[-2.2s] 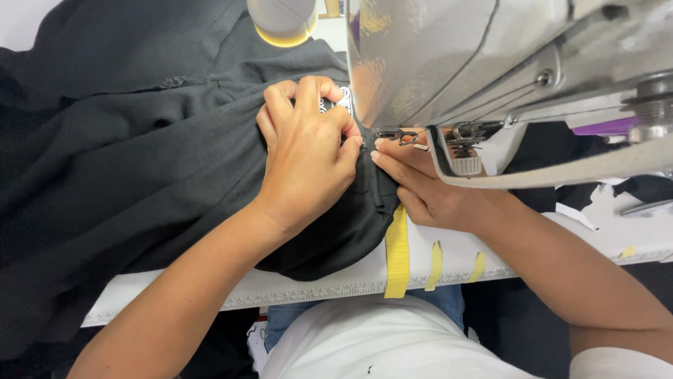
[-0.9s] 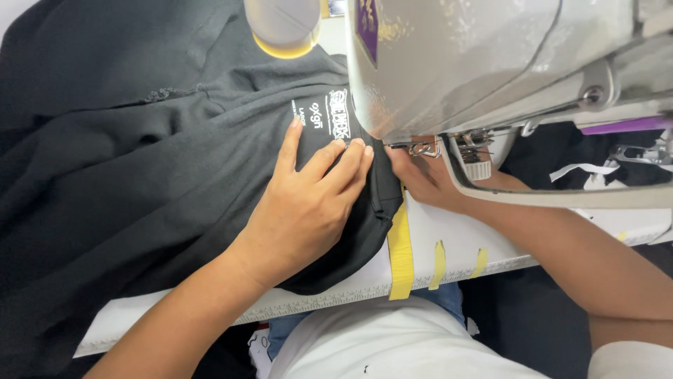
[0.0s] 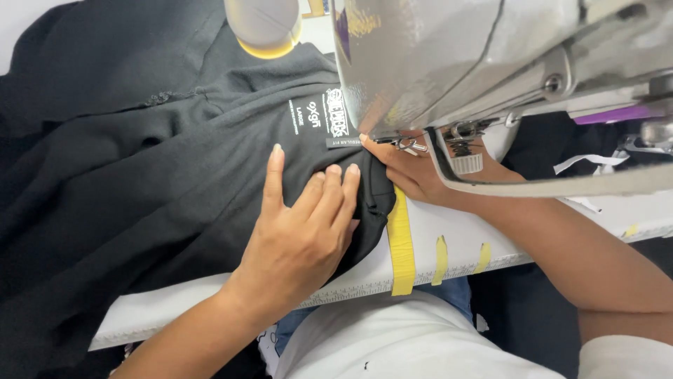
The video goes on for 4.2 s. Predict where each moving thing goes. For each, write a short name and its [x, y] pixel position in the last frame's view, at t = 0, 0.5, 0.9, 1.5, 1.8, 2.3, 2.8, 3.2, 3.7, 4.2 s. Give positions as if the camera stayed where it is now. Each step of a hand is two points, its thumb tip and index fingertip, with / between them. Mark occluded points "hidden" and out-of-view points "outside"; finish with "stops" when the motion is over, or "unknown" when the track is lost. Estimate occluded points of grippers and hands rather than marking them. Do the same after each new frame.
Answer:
black T-shirt: [179, 171] [173, 179] [177, 180] [177, 177] [173, 178] [174, 176] [176, 180] [172, 177] [180, 161] [188, 156]
left hand: [355, 214]/[354, 172] [318, 148]/[320, 120] [338, 193]/[330, 176] [355, 209]/[363, 191] [353, 208]/[363, 195] [334, 168]/[351, 147] [342, 191]/[354, 164] [343, 191]/[361, 159] [344, 168]/[359, 151] [336, 171]/[357, 156]
right hand: [389, 171]/[365, 141] [391, 173]/[367, 144] [391, 171]/[368, 143] [389, 172]/[371, 141] [381, 174]/[372, 136] [378, 180]/[371, 148] [381, 189]/[372, 159] [392, 176]/[383, 145] [391, 161]/[380, 113] [402, 151]/[392, 121]

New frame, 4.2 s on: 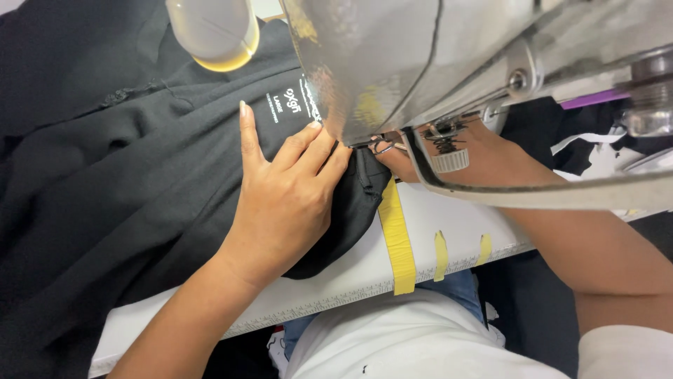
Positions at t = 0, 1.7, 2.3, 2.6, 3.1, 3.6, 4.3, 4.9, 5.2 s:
black T-shirt: [168, 168] [160, 165] [157, 168] [170, 173] [175, 168] [170, 165] [166, 167] [171, 162] [172, 153]
left hand: [321, 170]/[342, 153] [315, 176]/[333, 153] [324, 120]/[308, 118] [347, 125]/[308, 117] [349, 125]/[314, 108] [350, 124]/[323, 95] [349, 124]/[320, 102] [323, 131]/[324, 110] [312, 106]/[317, 104]
right hand: [390, 143]/[377, 113] [380, 157]/[351, 141] [385, 165]/[353, 144] [398, 164]/[360, 155] [387, 160]/[368, 149] [383, 157]/[358, 140] [382, 148]/[365, 137] [389, 150]/[376, 147] [394, 120]/[400, 121]

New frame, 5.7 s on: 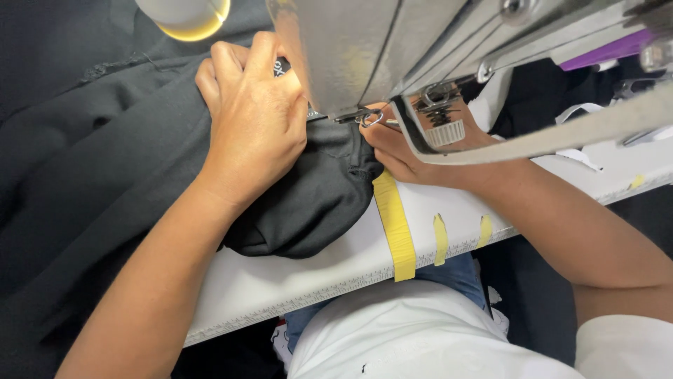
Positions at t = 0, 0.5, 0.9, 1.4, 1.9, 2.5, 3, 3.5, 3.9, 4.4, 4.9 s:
black T-shirt: [149, 147] [150, 143] [147, 139] [143, 141] [143, 148] [134, 153] [135, 151] [140, 155] [142, 156] [144, 154] [148, 148]
left hand: [288, 97]/[302, 91] [285, 96]/[292, 100] [281, 93]/[278, 105] [273, 101]/[290, 75] [275, 100]/[289, 84] [360, 195]/[374, 189] [324, 127]/[311, 143] [309, 143]/[323, 124] [311, 146]/[317, 150] [308, 144]/[335, 127] [310, 143]/[335, 133]
right hand: [381, 137]/[378, 130] [383, 143]/[376, 131] [381, 141]/[385, 138] [388, 133]/[374, 111] [408, 118]/[390, 104] [378, 132]/[365, 131] [377, 145]/[373, 139] [381, 148]/[368, 145] [382, 146]/[386, 141] [396, 136]/[408, 140] [420, 127]/[423, 138]

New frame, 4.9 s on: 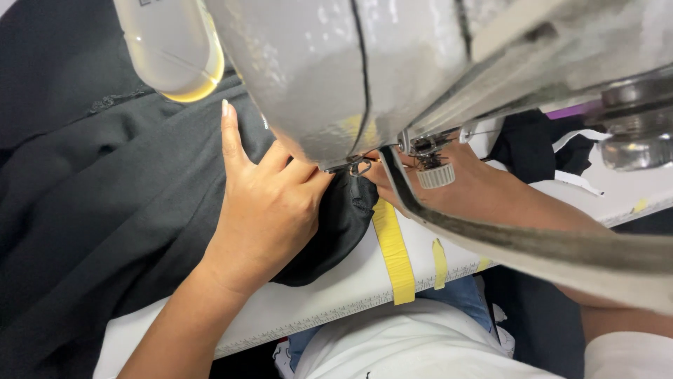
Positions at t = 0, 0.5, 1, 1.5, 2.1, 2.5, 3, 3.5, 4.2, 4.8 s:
black T-shirt: [156, 179] [155, 181] [146, 184] [149, 179] [120, 185] [138, 183] [144, 190] [151, 189] [138, 188] [81, 212]
left hand: [310, 170]/[335, 160] [310, 168]/[323, 171] [289, 164]/[315, 150] [286, 163]/[325, 149] [252, 144]/[271, 148] [277, 115]/[298, 79] [296, 113]/[297, 62] [298, 106]/[289, 53] [291, 174]/[292, 199] [289, 167]/[326, 156]
right hand: [418, 154]/[422, 164] [383, 164]/[405, 180] [399, 148]/[416, 163] [388, 182]/[398, 174] [398, 171]/[388, 146] [402, 170]/[390, 156] [395, 154]/[377, 157] [386, 153]/[370, 158] [403, 119]/[388, 134] [399, 139]/[421, 160]

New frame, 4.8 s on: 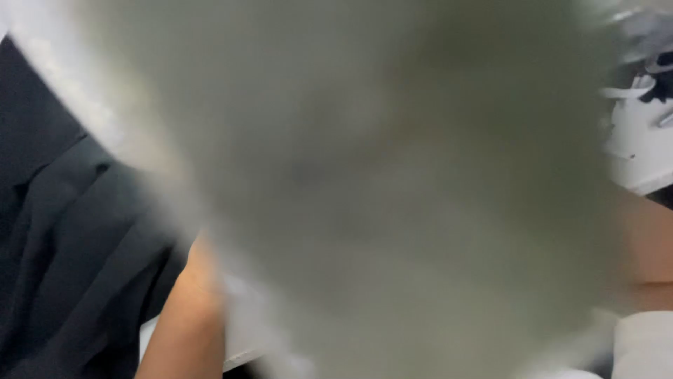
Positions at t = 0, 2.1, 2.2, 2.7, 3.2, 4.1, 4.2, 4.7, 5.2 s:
black T-shirt: [79, 242] [121, 240] [137, 258] [146, 287] [82, 278] [70, 272] [69, 274] [83, 290] [34, 343]
left hand: [275, 173]/[311, 156] [277, 198]/[315, 157] [285, 224]/[320, 181] [303, 146]/[271, 105] [177, 124]/[170, 140] [234, 194]/[217, 123] [235, 196]/[217, 124] [219, 141]/[183, 101] [73, 141]/[59, 173]
right hand: [382, 128]/[411, 146] [413, 100]/[372, 118] [370, 156]/[369, 159] [362, 217]/[353, 212] [288, 194]/[262, 194] [288, 195]/[263, 187] [288, 195]/[265, 189] [292, 197]/[267, 192] [210, 180]/[198, 180]

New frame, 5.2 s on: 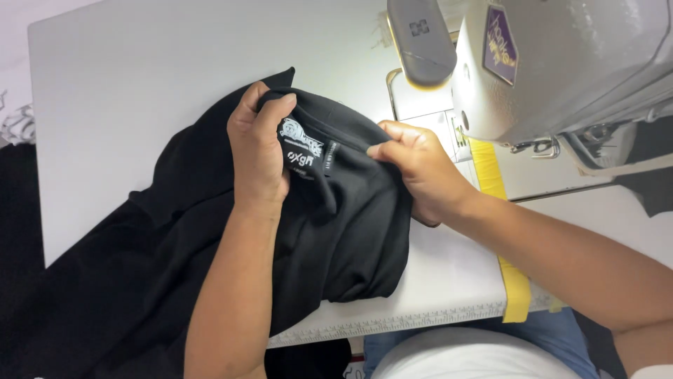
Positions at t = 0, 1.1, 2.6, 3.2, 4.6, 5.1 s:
black T-shirt: [216, 237] [217, 228] [344, 210] [283, 258] [287, 234] [294, 221]
metal thread snips: hidden hidden outside outside [453, 274] [455, 244]
left hand: [300, 98]/[282, 117] [295, 101]/[267, 124] [438, 223]/[438, 201] [429, 181]/[415, 185] [414, 186]/[403, 188] [419, 160]/[411, 167]
right hand: [367, 154]/[361, 151] [374, 150]/[370, 147] outside outside [462, 261]/[441, 225] [458, 234]/[439, 205]

